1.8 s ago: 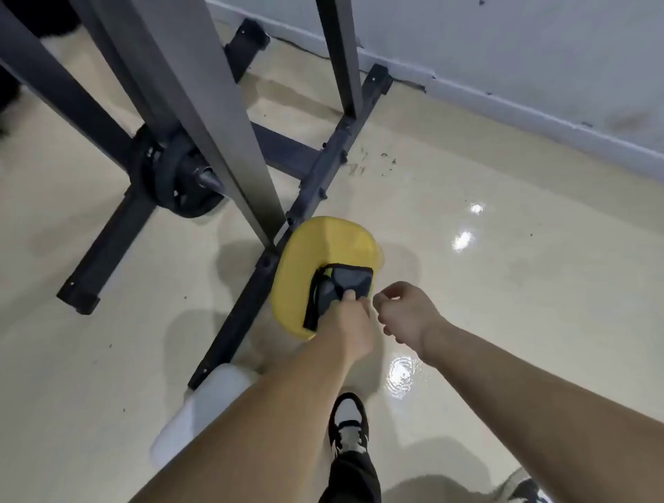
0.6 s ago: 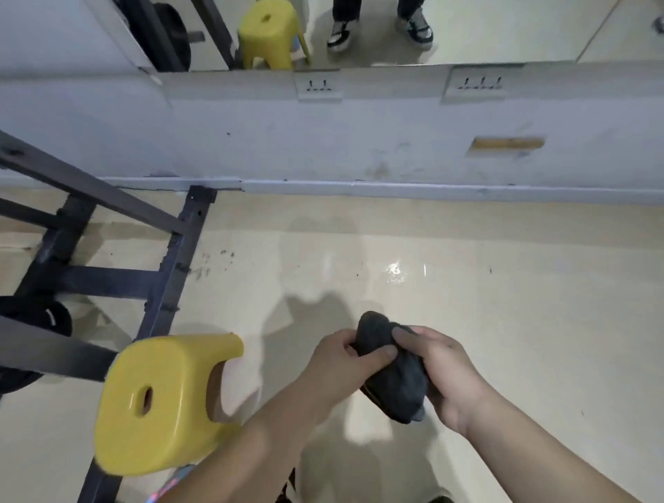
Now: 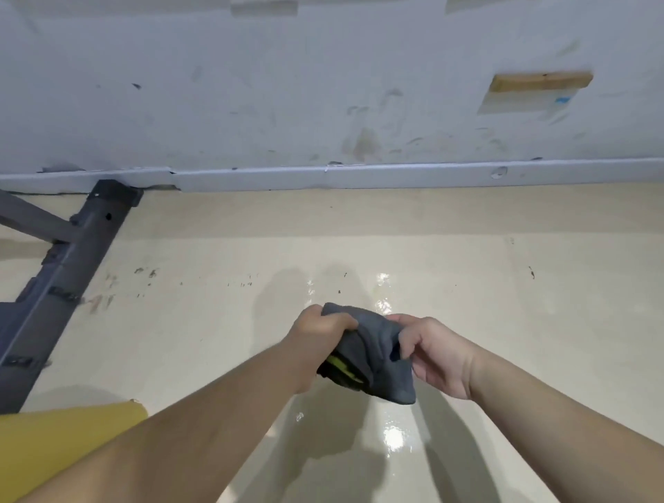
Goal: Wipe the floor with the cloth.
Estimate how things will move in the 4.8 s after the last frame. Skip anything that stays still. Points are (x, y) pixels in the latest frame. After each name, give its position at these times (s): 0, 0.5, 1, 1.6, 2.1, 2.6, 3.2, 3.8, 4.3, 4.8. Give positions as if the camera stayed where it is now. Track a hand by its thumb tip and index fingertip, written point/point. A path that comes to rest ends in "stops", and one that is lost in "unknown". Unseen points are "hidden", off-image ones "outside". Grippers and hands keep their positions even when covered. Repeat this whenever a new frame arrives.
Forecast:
grey cloth with black and green trim: (369, 354) (372, 366) (346, 349) (301, 287) (281, 288) (339, 288) (350, 283) (291, 386) (396, 330) (395, 276)
left hand: (358, 324)/(350, 323) (324, 306)/(326, 329) (270, 341)/(257, 293) (259, 344)/(227, 289) (258, 346)/(226, 289) (257, 346)/(226, 289) (258, 346)/(228, 286) (245, 350)/(235, 317) (320, 322)/(308, 288) (327, 319)/(321, 263)
right hand: (404, 359)/(375, 343) (389, 319)/(400, 329) (328, 351)/(351, 312) (276, 290)/(300, 265) (268, 300)/(265, 274) (316, 294)/(345, 280) (331, 288)/(347, 263) (270, 412)/(272, 374) (375, 333)/(399, 310) (370, 276)/(392, 256)

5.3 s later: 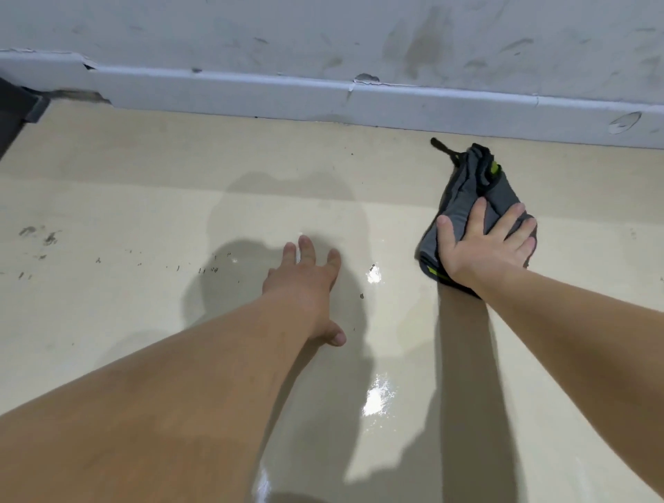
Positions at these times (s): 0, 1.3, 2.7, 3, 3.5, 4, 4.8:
grey cloth with black and green trim: (475, 223) (451, 352) outside outside (651, 311) outside outside
left hand: (340, 337)/(336, 243) (392, 364)/(387, 286) (626, 334)/(595, 284) (633, 349)/(613, 291) outside/(644, 306) outside outside
right hand: (438, 220)/(477, 204) (412, 357)/(459, 324) outside outside (652, 327)/(624, 276) outside outside

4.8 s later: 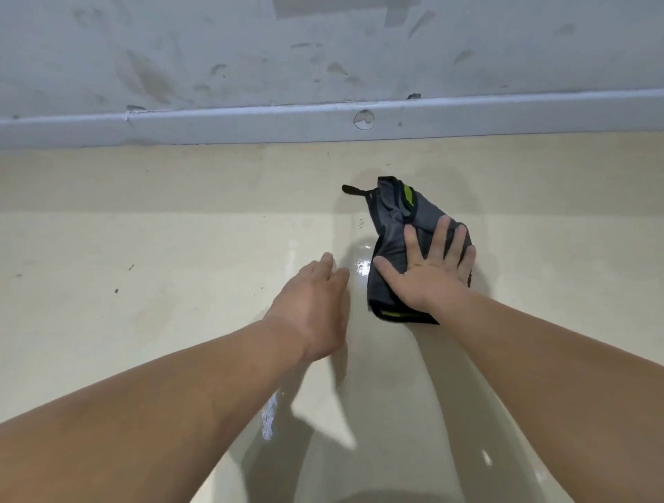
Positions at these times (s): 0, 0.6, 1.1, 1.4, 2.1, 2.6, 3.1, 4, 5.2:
grey cloth with black and green trim: (412, 252) (399, 262) (399, 366) (388, 369) (459, 288) (591, 243) (633, 370) outside outside
left hand: (342, 301)/(340, 264) (316, 309)/(328, 271) (339, 322)/(349, 288) (321, 322)/(341, 284) (423, 312)/(417, 258) (536, 308)/(530, 268) (589, 348)/(586, 285) outside outside
right hand: (378, 257)/(410, 225) (365, 278)/(396, 241) (374, 391)/(398, 328) (373, 405)/(395, 330) (439, 308)/(432, 264) (567, 255)/(573, 218) (616, 412)/(602, 349) outside outside

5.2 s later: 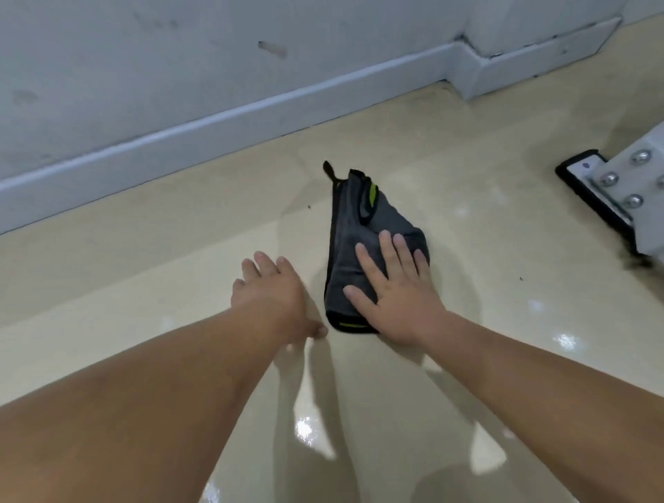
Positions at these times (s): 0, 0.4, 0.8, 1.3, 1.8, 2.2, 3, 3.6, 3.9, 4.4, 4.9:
grey cloth with black and green trim: (370, 254) (479, 247) (536, 264) (476, 345) (548, 405) (308, 409) outside outside (314, 481) (661, 468) outside
left hand: (326, 332)/(279, 257) (421, 345)/(402, 263) (419, 341)/(404, 256) (415, 381)/(420, 321) (399, 420)/(421, 350) (186, 475)/(209, 397) outside outside outside outside outside
right hand: (351, 287)/(361, 245) (455, 260)/(471, 226) (499, 278)/(532, 257) (459, 382)/(473, 330) (493, 414)/(538, 394) (263, 457)/(312, 410) outside outside/(221, 478) outside/(303, 441) (622, 480)/(655, 431) outside

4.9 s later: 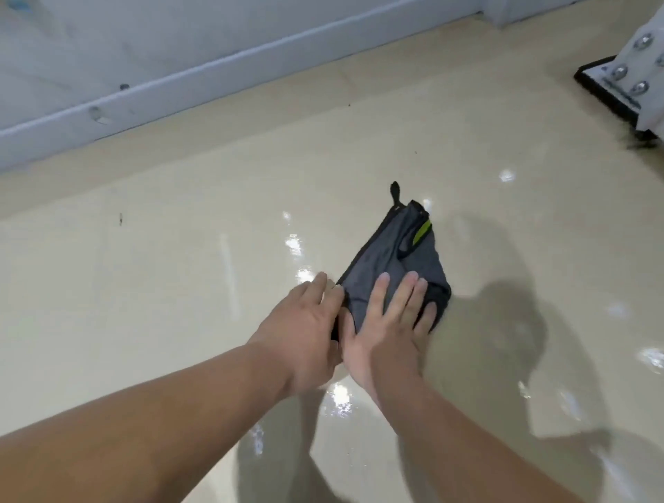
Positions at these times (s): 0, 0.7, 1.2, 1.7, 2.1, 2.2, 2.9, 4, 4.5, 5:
grey cloth with black and green trim: (396, 278) (251, 382) (254, 382) (66, 372) (44, 481) (36, 464) outside outside outside outside
left hand: (340, 340)/(344, 303) (251, 402)/(266, 344) (285, 420)/(285, 348) (86, 389)/(93, 340) outside/(74, 452) outside/(71, 440) outside outside outside outside
right hand: (353, 311)/(395, 274) (260, 404)/(263, 371) (262, 419)/(293, 406) (139, 374)/(161, 373) (95, 392)/(110, 389) (95, 393)/(109, 390) outside outside outside outside

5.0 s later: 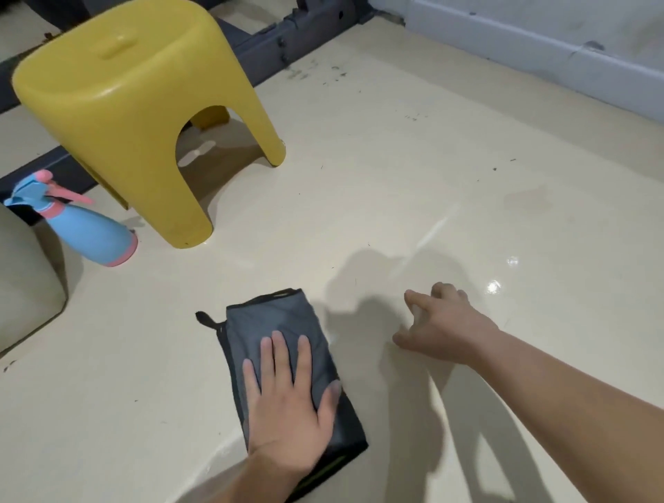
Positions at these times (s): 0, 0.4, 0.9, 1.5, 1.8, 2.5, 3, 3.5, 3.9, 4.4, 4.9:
grey cloth with black and green trim: (288, 386) (395, 353) (454, 399) outside outside outside outside hidden hidden hidden outside
left hand: (332, 384)/(301, 347) (443, 375)/(428, 321) (484, 430)/(500, 377) outside outside outside outside unknown
right hand: (398, 335)/(409, 315) (481, 353)/(478, 339) (554, 395)/(553, 386) outside outside outside outside unknown

